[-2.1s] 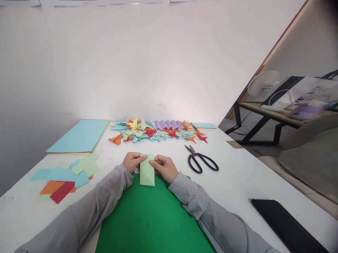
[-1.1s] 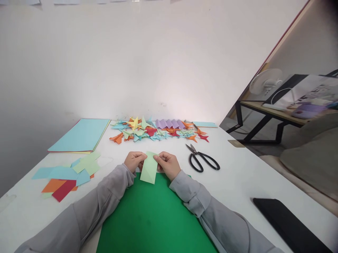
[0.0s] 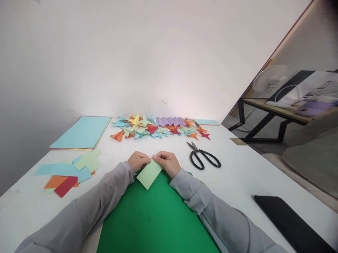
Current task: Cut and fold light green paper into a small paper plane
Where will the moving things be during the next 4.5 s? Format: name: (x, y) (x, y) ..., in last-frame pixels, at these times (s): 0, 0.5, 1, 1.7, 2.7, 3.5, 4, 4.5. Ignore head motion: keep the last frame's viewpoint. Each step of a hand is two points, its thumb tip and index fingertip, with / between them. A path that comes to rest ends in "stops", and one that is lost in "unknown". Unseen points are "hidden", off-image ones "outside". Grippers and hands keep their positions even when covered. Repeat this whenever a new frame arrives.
light green paper piece: (150, 174) (154, 166) (161, 159) (154, 170) (151, 155) (154, 155) (154, 152) (153, 151)
left hand: (150, 161)/(148, 166) (148, 161)/(147, 165) (143, 158)/(142, 164) (154, 162)/(152, 164) (148, 150)/(148, 152) (147, 153)/(148, 150) (151, 157)/(152, 155) (151, 154)/(149, 155)
right hand: (152, 157)/(154, 161) (159, 150)/(162, 154) (165, 146)/(168, 151) (153, 157)/(158, 161) (154, 156)/(156, 158) (156, 155)/(158, 156) (156, 155)/(158, 157) (163, 148)/(160, 145)

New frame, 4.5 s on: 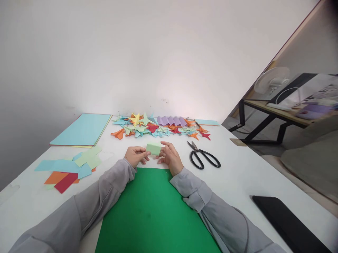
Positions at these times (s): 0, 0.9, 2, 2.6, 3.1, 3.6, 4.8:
light green paper piece: (154, 149) (154, 155) (150, 159) (150, 159) (150, 159) (150, 160) (150, 162)
right hand: (164, 146)/(161, 143) (153, 155)/(156, 157) (154, 156)/(157, 156) (154, 157)/(155, 156) (154, 157)/(155, 155) (154, 156)/(155, 156) (153, 158)/(156, 159)

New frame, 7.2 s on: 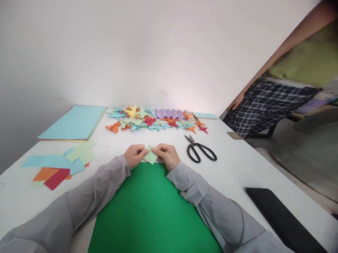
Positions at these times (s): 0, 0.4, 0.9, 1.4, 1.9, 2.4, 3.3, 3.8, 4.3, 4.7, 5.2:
light green paper piece: (151, 155) (151, 154) (151, 152) (152, 161) (153, 159) (155, 157) (143, 155) (142, 154) (145, 155) (152, 161) (149, 159)
left hand: (150, 150)/(142, 157) (150, 148)/(142, 155) (146, 143)/(141, 156) (151, 154)/(149, 157) (149, 153)/(148, 156) (145, 153)/(143, 156) (150, 151)/(146, 153) (148, 146)/(145, 149) (145, 144)/(143, 150) (152, 153)/(149, 155) (151, 152)/(147, 154)
right hand: (151, 149)/(155, 153) (153, 147)/(156, 152) (154, 147)/(157, 151) (150, 150)/(153, 155) (151, 149)/(156, 154) (153, 147)/(158, 152) (148, 156)/(151, 158) (150, 156)/(151, 158) (154, 151)/(155, 154) (152, 150)/(154, 153) (151, 151)/(151, 153)

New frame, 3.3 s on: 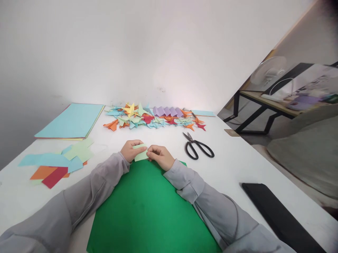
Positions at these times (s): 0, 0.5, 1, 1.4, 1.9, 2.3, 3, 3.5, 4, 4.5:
light green paper piece: (140, 153) (140, 152) (143, 153) (150, 158) (147, 157) (146, 160) (144, 157) (139, 150) (142, 154) (147, 157)
left hand: (148, 148)/(144, 150) (145, 144)/(143, 147) (143, 142)/(141, 148) (150, 150)/(147, 152) (149, 150)/(145, 152) (149, 149)/(146, 152) (149, 147)/(145, 150) (142, 138)/(138, 142) (146, 142)/(142, 146) (148, 149)/(146, 151)
right hand: (146, 153)/(148, 156) (148, 153)/(149, 156) (152, 148)/(153, 151) (150, 148)/(151, 150) (149, 149)/(149, 151) (147, 152)/(150, 155) (148, 153)/(151, 155) (153, 151)/(153, 154) (145, 152)/(149, 156) (147, 147)/(152, 155)

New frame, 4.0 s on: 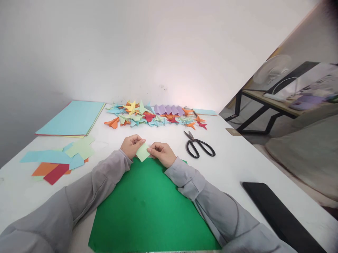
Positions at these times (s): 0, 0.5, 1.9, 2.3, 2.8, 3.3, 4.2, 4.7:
light green paper piece: (143, 152) (148, 155) (153, 154) (152, 144) (151, 142) (146, 148) (149, 140) (150, 139)
left hand: (147, 140)/(143, 144) (149, 147)/(148, 149) (149, 149)/(144, 152) (148, 141)/(142, 146) (149, 142)/(142, 142) (148, 143)/(145, 145) (148, 143)/(148, 138) (148, 142)/(147, 137)
right hand: (146, 150)/(150, 154) (149, 145)/(154, 153) (152, 144)/(157, 151) (158, 136)/(157, 145) (154, 140)/(158, 147) (146, 149)/(150, 151) (152, 144)/(150, 138) (154, 144)/(152, 133)

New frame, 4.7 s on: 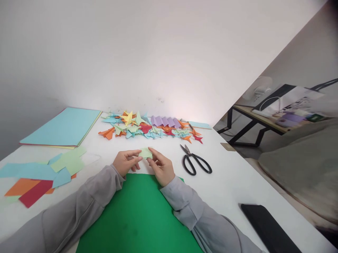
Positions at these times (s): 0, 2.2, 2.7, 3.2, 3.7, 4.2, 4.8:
light green paper piece: (145, 153) hidden hidden (140, 141) (145, 156) (143, 152) (147, 154)

